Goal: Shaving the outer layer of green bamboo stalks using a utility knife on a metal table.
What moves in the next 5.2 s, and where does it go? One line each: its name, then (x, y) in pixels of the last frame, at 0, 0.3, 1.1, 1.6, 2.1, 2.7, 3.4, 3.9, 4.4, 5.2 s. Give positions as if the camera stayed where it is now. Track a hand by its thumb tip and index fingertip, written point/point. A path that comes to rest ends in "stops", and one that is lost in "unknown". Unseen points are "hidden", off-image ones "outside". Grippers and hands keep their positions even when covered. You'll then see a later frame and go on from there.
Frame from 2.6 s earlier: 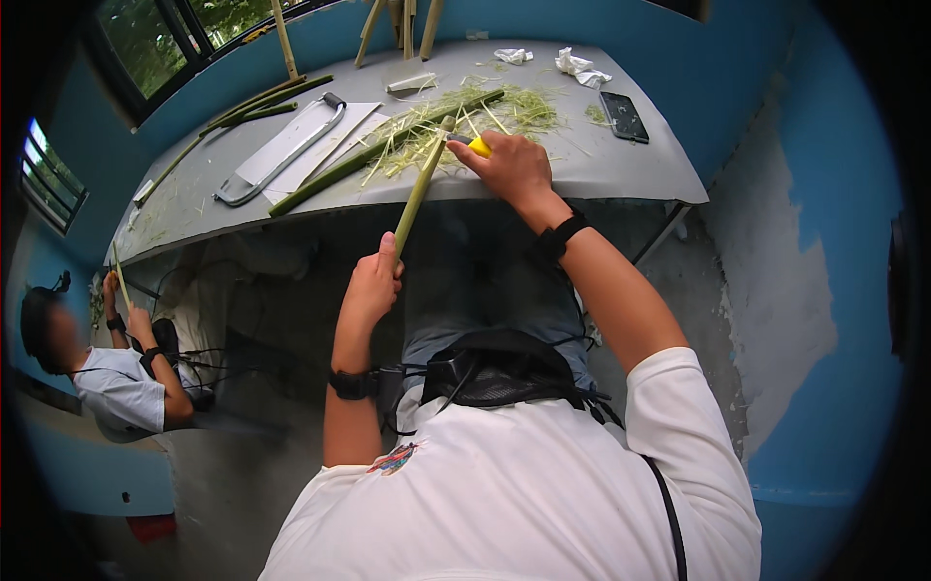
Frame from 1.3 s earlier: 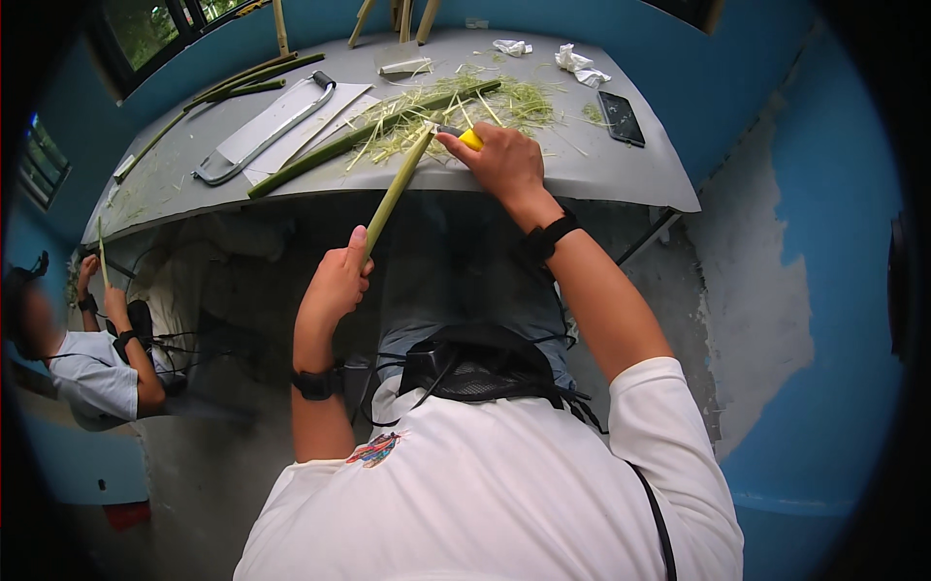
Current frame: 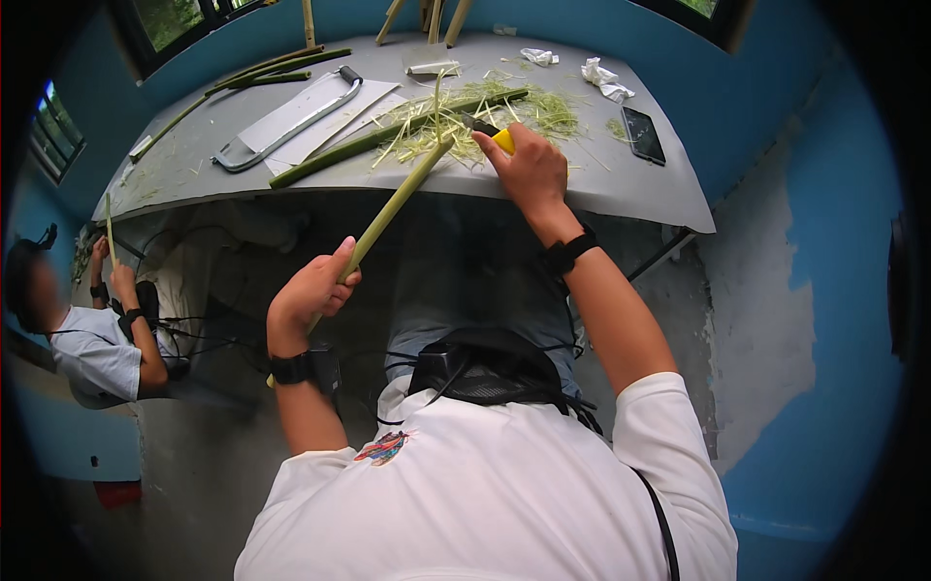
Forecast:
pale green shaved bamboo stalk: (362, 248) (370, 238) (408, 205) (414, 197) (417, 195) (389, 238) (411, 201) (408, 225) (406, 211) (414, 217)
yellow and black utility knife: (502, 139) (502, 139) (470, 162) (477, 156) (481, 155) (482, 150) (484, 151) stops
left hand: (351, 241)/(343, 286) (362, 229)/(353, 277) (401, 185)/(407, 232) (402, 185)/(408, 233) (405, 182)/(407, 232) (374, 228)/(383, 279) (400, 186)/(406, 237) (392, 219)/(399, 271) (391, 202)/(398, 253) (399, 211)/(405, 260)
right hand: (476, 139)/(515, 152) (470, 140)/(512, 151) (441, 171)/(486, 174) (448, 162)/(491, 170) (452, 159)/(494, 167) (452, 152)/(493, 161) (463, 156)/(495, 161) stops

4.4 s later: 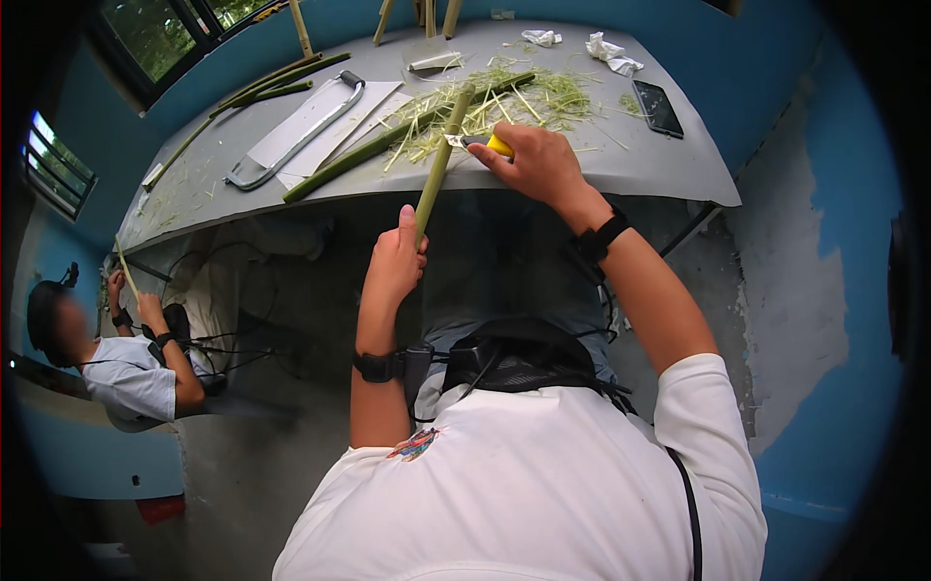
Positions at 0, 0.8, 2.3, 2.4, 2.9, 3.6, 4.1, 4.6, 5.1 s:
pale green shaved bamboo stalk: (422, 215) (431, 220) (437, 201) (434, 208) (420, 250) (435, 206) (426, 251) (433, 207) (434, 215)
left hand: (405, 208)/(419, 258) (415, 216)/(427, 264) (423, 193)/(433, 240) (417, 201)/(428, 249) (403, 245)/(415, 291) (419, 197)/(434, 246) (406, 247)/(419, 295) (417, 204)/(431, 253) (416, 215)/(428, 263)

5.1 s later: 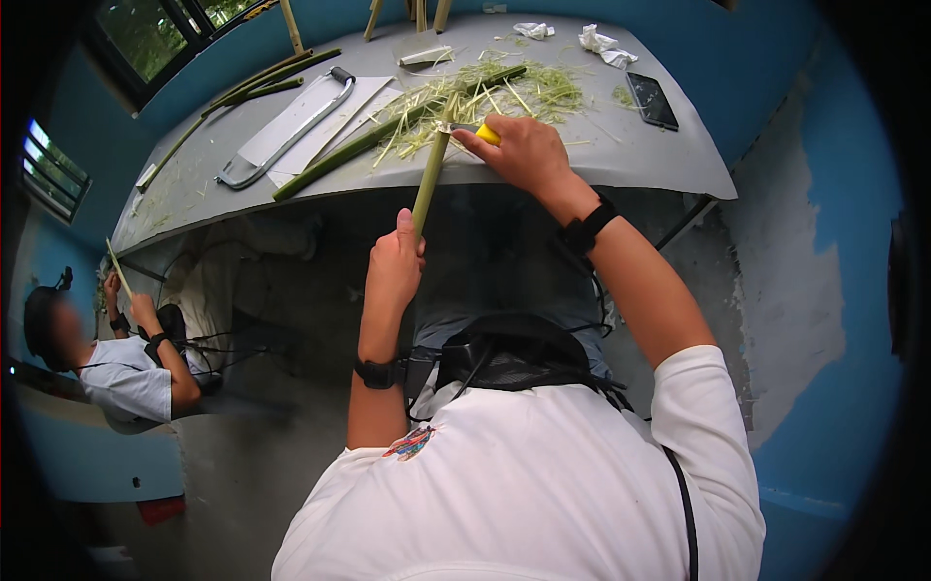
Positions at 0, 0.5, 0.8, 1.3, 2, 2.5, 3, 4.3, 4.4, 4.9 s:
pale green shaved bamboo stalk: (420, 211) (411, 238) (408, 207) (416, 192) (422, 204) (411, 253) (418, 209) (408, 238) (409, 223) (427, 202)
left hand: (402, 212)/(416, 260) (394, 236)/(408, 280) (410, 211)/(414, 247) (408, 200)/(416, 232) (416, 210)/(424, 244) (404, 261)/(413, 295) (408, 215)/(418, 252) (397, 243)/(410, 281) (397, 227)/(410, 266) (420, 203)/(426, 240)

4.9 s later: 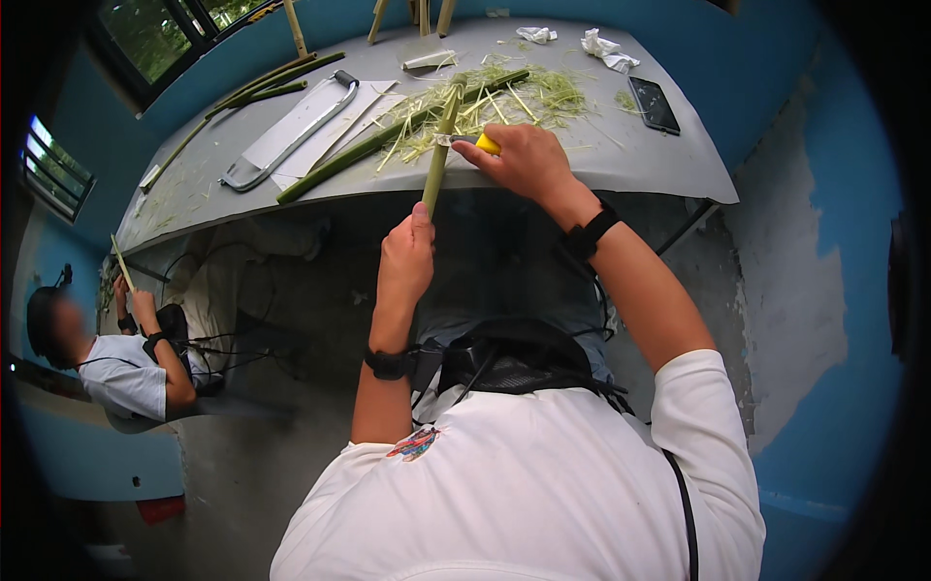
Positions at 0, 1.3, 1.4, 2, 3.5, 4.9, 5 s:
pale green shaved bamboo stalk: (428, 205) (424, 218) (421, 228) (414, 224) (409, 231) (413, 233) (411, 223)
left hand: (421, 206)/(427, 243) (412, 220)/(425, 261) (409, 233)/(422, 274) (410, 230)/(418, 265) (406, 239)/(409, 269) (412, 239)/(408, 268) (411, 231)/(407, 259)

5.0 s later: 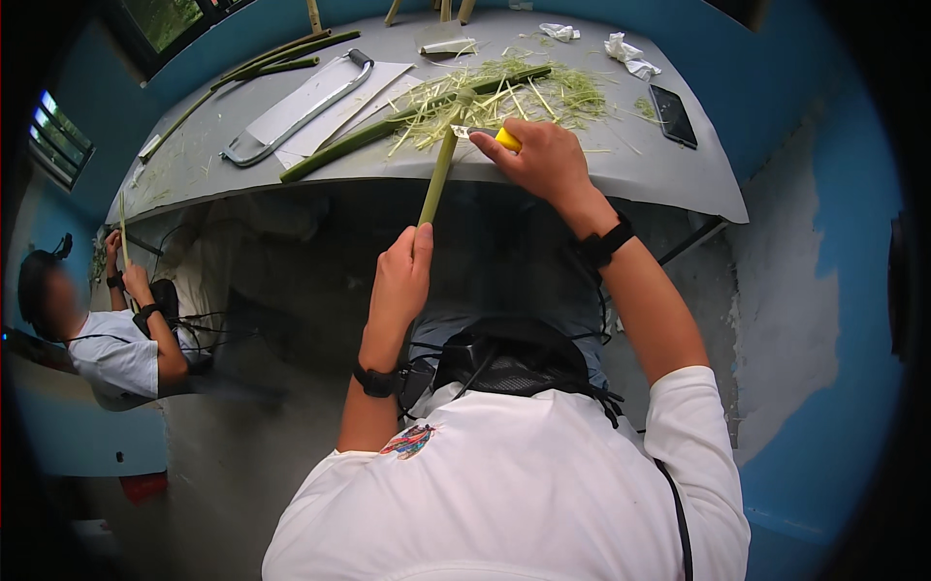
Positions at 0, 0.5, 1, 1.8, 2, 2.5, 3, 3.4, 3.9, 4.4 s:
pale green shaved bamboo stalk: (426, 219) (439, 196) (428, 219) (411, 229) (413, 226) (415, 225) (416, 225) (411, 224) (386, 233) (365, 227)
yellow and black utility knife: (508, 139) (502, 142) (503, 137) (491, 132) (493, 131) (493, 132) (494, 132) (489, 134) (527, 110) (531, 96)
left hand: (426, 228)/(418, 256) (442, 200)/(434, 227) (433, 222)/(422, 249) (410, 235)/(406, 266) (415, 231)/(410, 258) (418, 231)/(412, 255) (418, 230)/(413, 256) (407, 229)/(409, 268) (382, 239)/(369, 273) (362, 230)/(356, 269)
right hand: (475, 140)/(520, 152) (470, 148)/(516, 154) (470, 139)/(517, 151) (457, 135)/(506, 149) (457, 135)/(507, 148) unknown

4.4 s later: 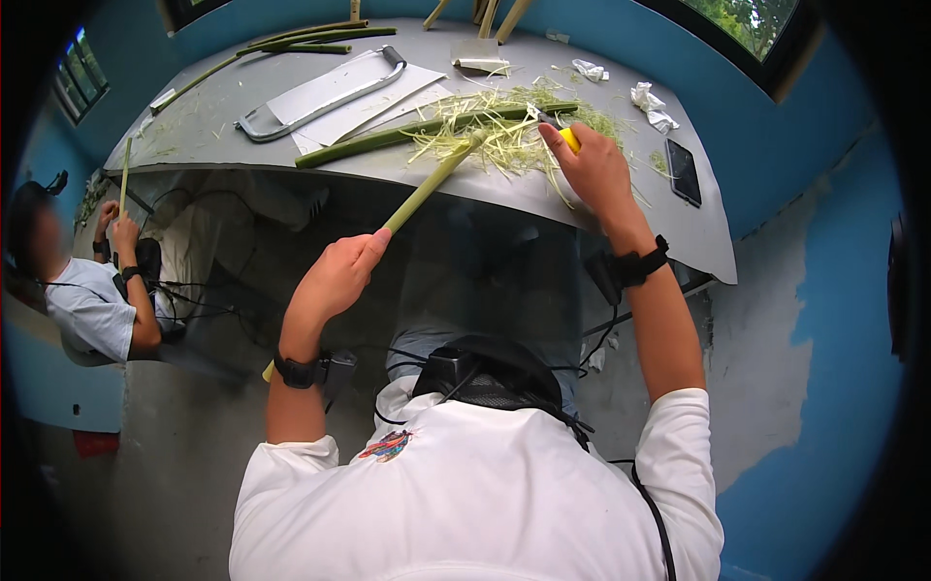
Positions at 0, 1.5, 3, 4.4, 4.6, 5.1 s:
pale green shaved bamboo stalk: (386, 232) (406, 230) (392, 233) (387, 237) (385, 245) (394, 244)
yellow and black utility knife: (569, 138) (505, 161) (519, 143) (472, 114) (471, 131) (492, 130)
left hand: (384, 236)/(367, 272) (415, 230)/(393, 261) (393, 243)/(379, 275) (387, 238)/(373, 269) (389, 244)/(374, 273) (397, 245)/(383, 274)
right hand: (540, 131)/(571, 154) (478, 159)/(517, 179) (485, 135)/(523, 163) (440, 148)/(476, 126) (450, 169)/(483, 144) (478, 148)/(492, 146)

